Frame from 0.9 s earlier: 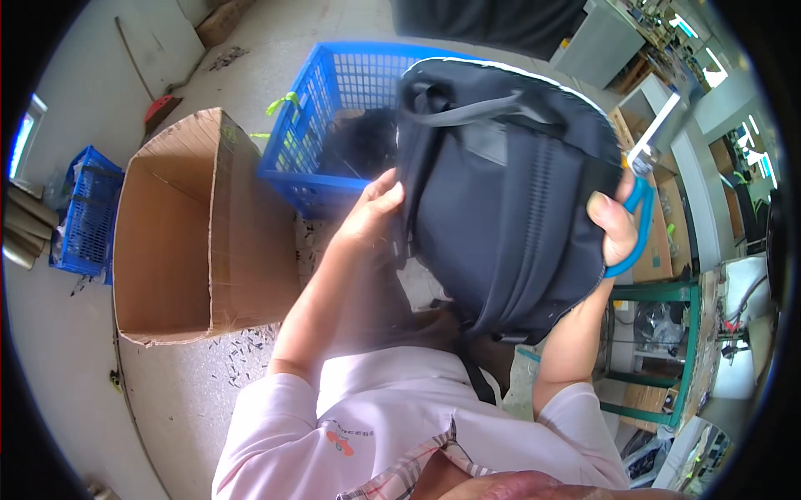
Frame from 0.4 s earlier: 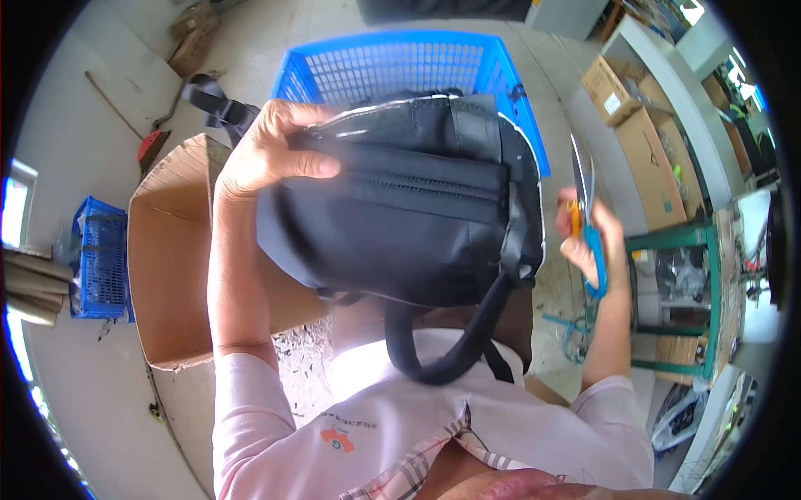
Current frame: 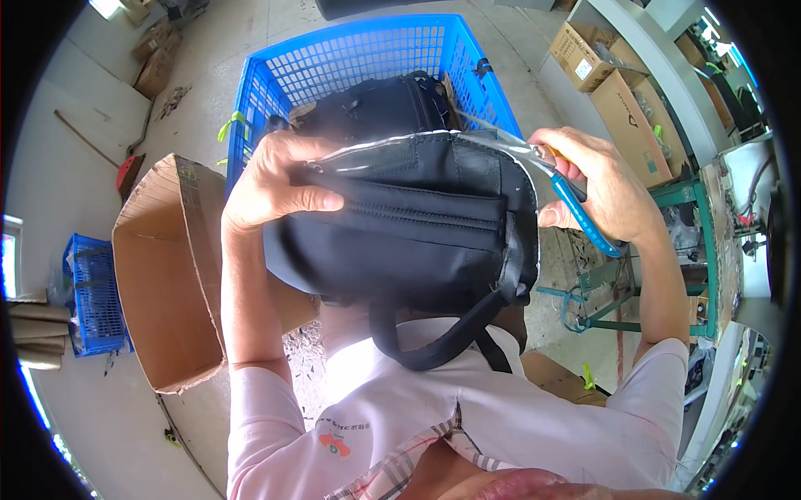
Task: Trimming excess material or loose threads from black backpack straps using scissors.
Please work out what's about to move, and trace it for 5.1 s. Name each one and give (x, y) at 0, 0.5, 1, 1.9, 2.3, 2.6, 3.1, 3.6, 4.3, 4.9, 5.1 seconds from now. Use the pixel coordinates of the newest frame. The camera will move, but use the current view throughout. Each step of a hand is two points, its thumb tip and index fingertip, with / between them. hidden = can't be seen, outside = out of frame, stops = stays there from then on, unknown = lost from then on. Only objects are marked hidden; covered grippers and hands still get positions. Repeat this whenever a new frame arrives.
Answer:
black backpack: (403, 225) (400, 229) (401, 244) (381, 253) (383, 257) (399, 248) (397, 247) (391, 248) (380, 257) (370, 265) (369, 266)
scissors with blue and yellow handles: (551, 175) (542, 173) (538, 181) (492, 150) (508, 160) (517, 179) (515, 178) (494, 180) (464, 187) (441, 193) (438, 195)
left hand: (342, 216)/(352, 159) (345, 222)/(355, 168) (355, 233)/(367, 182) (323, 219)/(310, 187) (277, 242)/(271, 217) (278, 211)/(268, 190) (273, 211)/(260, 188) (273, 216)/(256, 193) (268, 238)/(251, 217) (265, 247)/(248, 226) (267, 248)/(249, 229)
right hand: (533, 228)/(540, 154) (535, 215)/(552, 169) (535, 228)/(546, 177) (475, 201)/(467, 161) (494, 203)/(480, 169) (518, 233)/(510, 162) (523, 222)/(521, 168) (502, 219)/(505, 168) (478, 229)/(478, 177) (452, 232)/(454, 183) (448, 238)/(450, 188)

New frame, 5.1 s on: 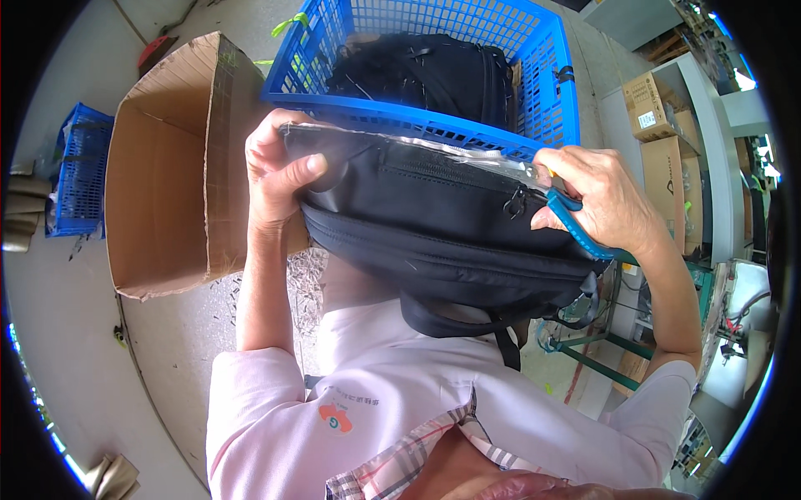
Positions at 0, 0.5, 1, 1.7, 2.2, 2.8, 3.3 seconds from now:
black backpack: (441, 225) (436, 232) (435, 230) (430, 227) (433, 218) (426, 218) (394, 203)
scissors with blue and yellow handles: (538, 181) (521, 180) (504, 178) (488, 165) (464, 141) (442, 136) (368, 99)
left hand: (327, 161)/(305, 131) (326, 167)/(306, 137) (333, 173)/(314, 139) (335, 168)/(315, 132) (380, 174)/(347, 109) (371, 173)/(360, 135) (328, 143)/(325, 119)
right hand: (531, 227)/(552, 180) (512, 228)/(532, 178) (497, 224)/(513, 174) (485, 217)/(495, 161) (469, 215)/(467, 129) (447, 194)/(458, 136) (380, 180)/(377, 92)

